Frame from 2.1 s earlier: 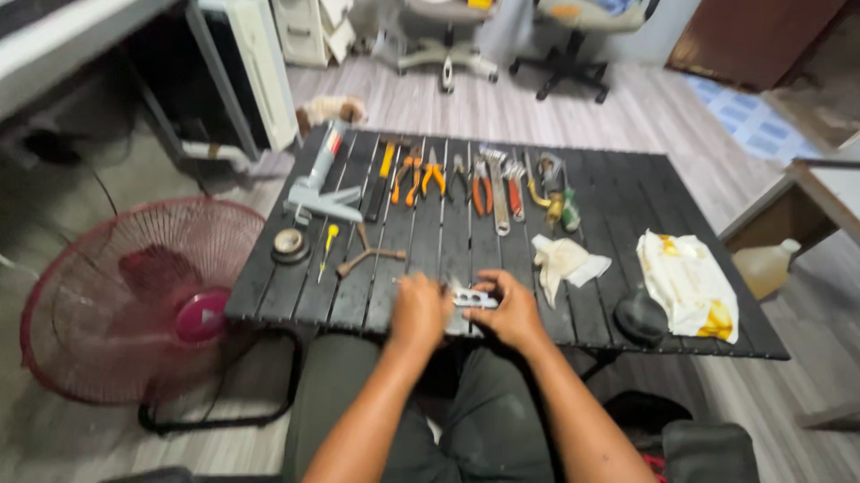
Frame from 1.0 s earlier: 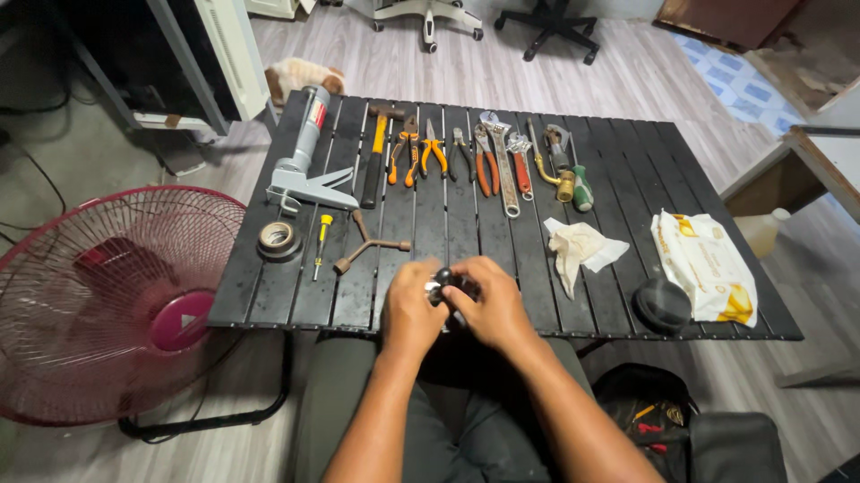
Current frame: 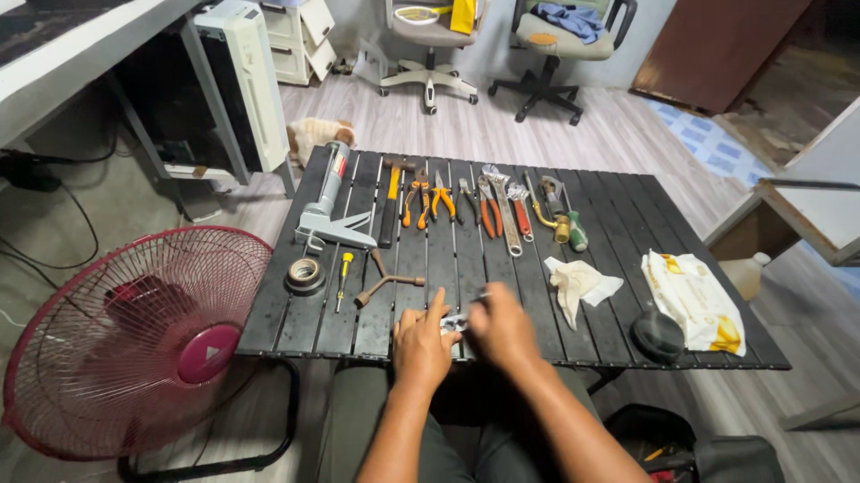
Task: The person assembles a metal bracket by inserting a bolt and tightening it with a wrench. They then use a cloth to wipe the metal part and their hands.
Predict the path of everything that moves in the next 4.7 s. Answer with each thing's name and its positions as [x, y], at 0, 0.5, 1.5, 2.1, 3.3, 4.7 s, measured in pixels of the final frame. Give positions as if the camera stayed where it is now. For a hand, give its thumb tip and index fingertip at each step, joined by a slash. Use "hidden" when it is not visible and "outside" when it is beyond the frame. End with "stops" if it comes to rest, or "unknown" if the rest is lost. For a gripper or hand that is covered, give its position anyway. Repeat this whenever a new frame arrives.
silver metal flaring bar with holes: [460, 322] [474, 324] [477, 319] [471, 319] [470, 316] [475, 313]
small brush with black handle: [481, 303] [478, 311] [471, 327] [496, 300] [464, 294] [487, 304]
left hand: [449, 338]/[443, 297] [461, 337]/[454, 320] [462, 338]/[456, 314] [462, 341]/[444, 311] stops
right hand: [478, 306]/[494, 298] [484, 319]/[492, 315] [478, 321]/[487, 313] [491, 299]/[501, 290] [456, 305]/[461, 293] [489, 301]/[499, 291]

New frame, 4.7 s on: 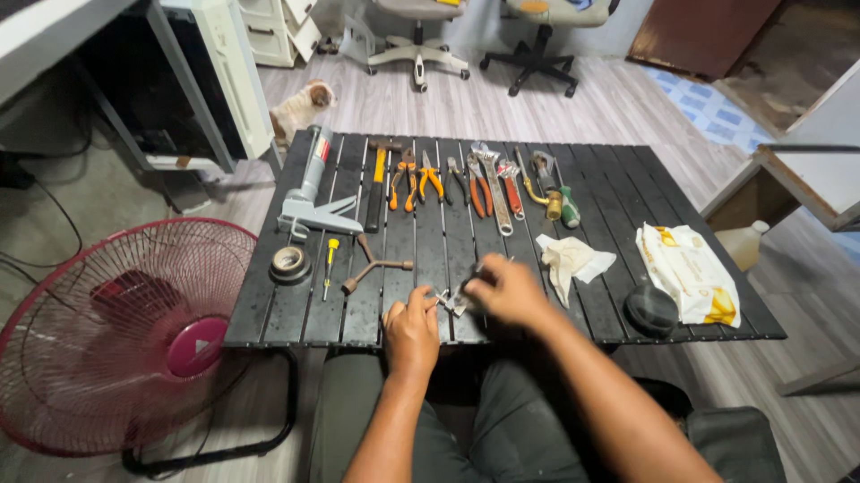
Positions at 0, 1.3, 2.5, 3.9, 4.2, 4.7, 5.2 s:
small brush with black handle: [476, 282] [450, 288] [489, 264] [547, 283] [515, 289] [450, 292] [481, 275]
left hand: [433, 307]/[428, 289] [435, 307]/[431, 286] [443, 319]/[452, 305] [461, 308]/[449, 293] [447, 299]/[434, 294] [448, 310]/[430, 284] [448, 317]/[429, 285]
right hand: [477, 279]/[487, 268] [459, 295]/[463, 280] [495, 271]/[489, 259] [543, 275]/[553, 275] [513, 286]/[523, 280] [452, 295]/[462, 287] [484, 283]/[481, 273]

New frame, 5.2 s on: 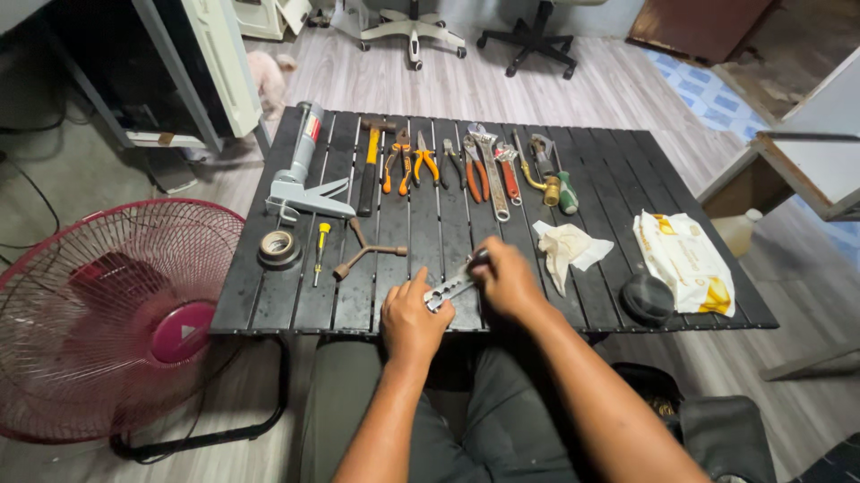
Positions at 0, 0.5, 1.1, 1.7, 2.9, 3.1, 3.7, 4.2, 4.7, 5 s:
silver metal flaring bar with holes: [454, 286] [453, 285] [473, 290] [461, 288] [464, 285] [468, 286] [476, 290] [465, 287] [464, 288] [452, 291]
small brush with black handle: [478, 262] [451, 281] [455, 290] [494, 275] [430, 272] [448, 277] [486, 279] [435, 271] [429, 272] [504, 286]
left hand: [445, 304]/[425, 272] [441, 301]/[424, 266] [460, 294]/[455, 281] [489, 290]/[484, 278] [429, 284]/[429, 265] [442, 289]/[446, 273] [483, 296]/[477, 279] [436, 285]/[436, 270] [422, 282]/[425, 269] [497, 297]/[499, 277]
right hand: [482, 269]/[479, 259] [454, 283]/[461, 273] [482, 304]/[498, 272] [481, 297]/[487, 283] [479, 305]/[489, 282] [479, 306]/[490, 282] [480, 303]/[491, 281] [480, 307]/[490, 280] stops

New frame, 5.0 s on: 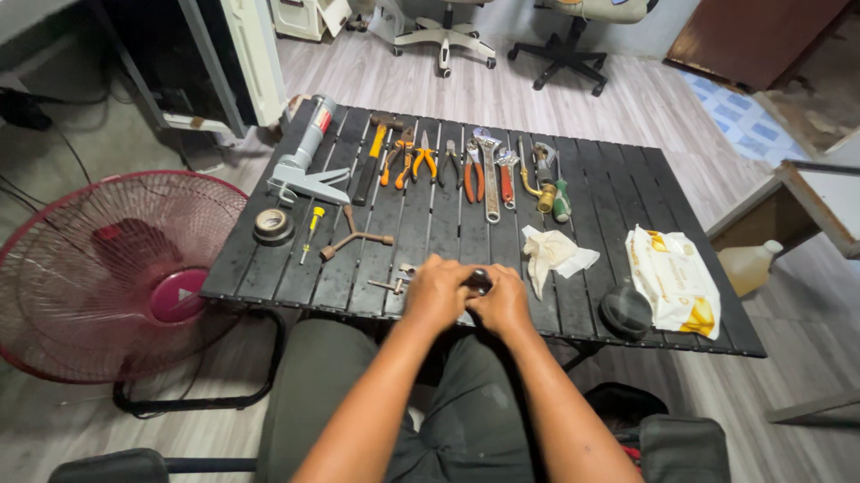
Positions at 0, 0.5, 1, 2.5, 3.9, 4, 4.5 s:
silver metal flaring bar with holes: [430, 283] [443, 282] [455, 283] [447, 282] [420, 284] [419, 285] [427, 275]
small brush with black handle: [477, 282] [469, 279] [459, 279] [485, 266] [452, 265] [443, 266] [396, 282]
left hand: [470, 291]/[473, 272] [460, 292]/[460, 275] [448, 287]/[451, 275] [427, 293]/[430, 276] [410, 308]/[386, 251] [412, 309]/[391, 256] [401, 301]/[380, 250]
right hand: [461, 299]/[468, 269] [460, 299]/[473, 263] [461, 301]/[476, 260] [475, 272]/[485, 266] [448, 270]/[448, 262] [444, 270]/[441, 262] [403, 286]/[403, 273]

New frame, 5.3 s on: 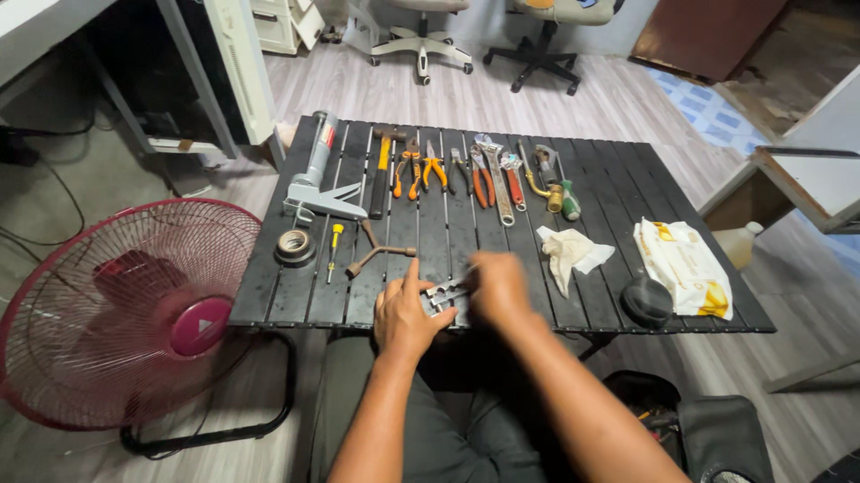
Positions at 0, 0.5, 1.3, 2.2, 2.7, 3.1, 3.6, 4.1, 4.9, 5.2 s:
silver metal flaring bar with holes: [454, 288] [465, 280] [464, 284] [466, 275] [455, 275] [461, 272] [460, 292] [450, 270] [447, 272] [452, 277]
small brush with black handle: [472, 276] [434, 296] [503, 258] [518, 258] [483, 250] [491, 237] [478, 268] [477, 240] [450, 255] [462, 255]
left hand: [450, 315]/[415, 260] [433, 305]/[414, 257] [454, 313]/[421, 266] [461, 302]/[444, 280] [458, 274]/[452, 283] [463, 278]/[461, 284] [456, 278]/[467, 290] [444, 306]/[437, 272] [438, 295]/[426, 262] [441, 298]/[426, 266]
right hand: [467, 284]/[469, 275] [440, 300]/[443, 291] [506, 259]/[505, 254] [511, 254]/[517, 252] [482, 255]/[481, 246] [484, 238]/[489, 232] [473, 274]/[475, 263] [468, 251]/[472, 244] [455, 259]/[448, 255] [469, 260]/[457, 252]

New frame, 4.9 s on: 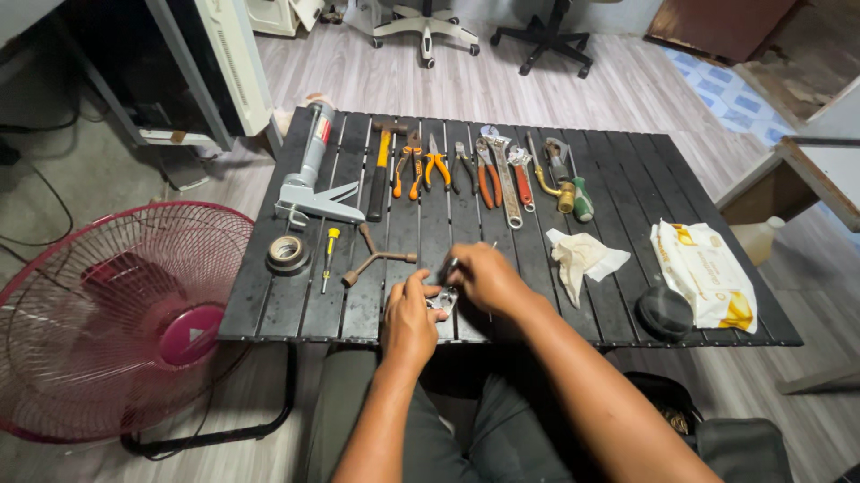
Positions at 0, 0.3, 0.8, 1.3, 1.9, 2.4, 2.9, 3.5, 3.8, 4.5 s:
silver metal flaring bar with holes: [449, 287] [455, 291] [458, 283] [457, 285] [447, 290] [450, 291] [455, 277] [466, 285] [461, 286] [461, 290]
small brush with black handle: [453, 267] [466, 266] [453, 289] [485, 252] [455, 258] [465, 260] [460, 292] [490, 280] [473, 280] [479, 270]
left hand: [439, 311]/[427, 276] [443, 314]/[427, 280] [435, 313]/[427, 275] [445, 316]/[442, 289] [442, 315]/[432, 282] [443, 317]/[428, 279] [436, 312]/[433, 276] [457, 297]/[453, 281] [454, 299]/[449, 288] [460, 307]/[441, 274]
right hand: [458, 272]/[450, 267] [473, 272]/[460, 263] [454, 300]/[448, 290] [492, 272]/[475, 258] [450, 273]/[460, 260] [449, 277]/[464, 263] [449, 297]/[458, 282] [485, 275]/[494, 270] [464, 281]/[481, 280] [465, 282]/[475, 274]

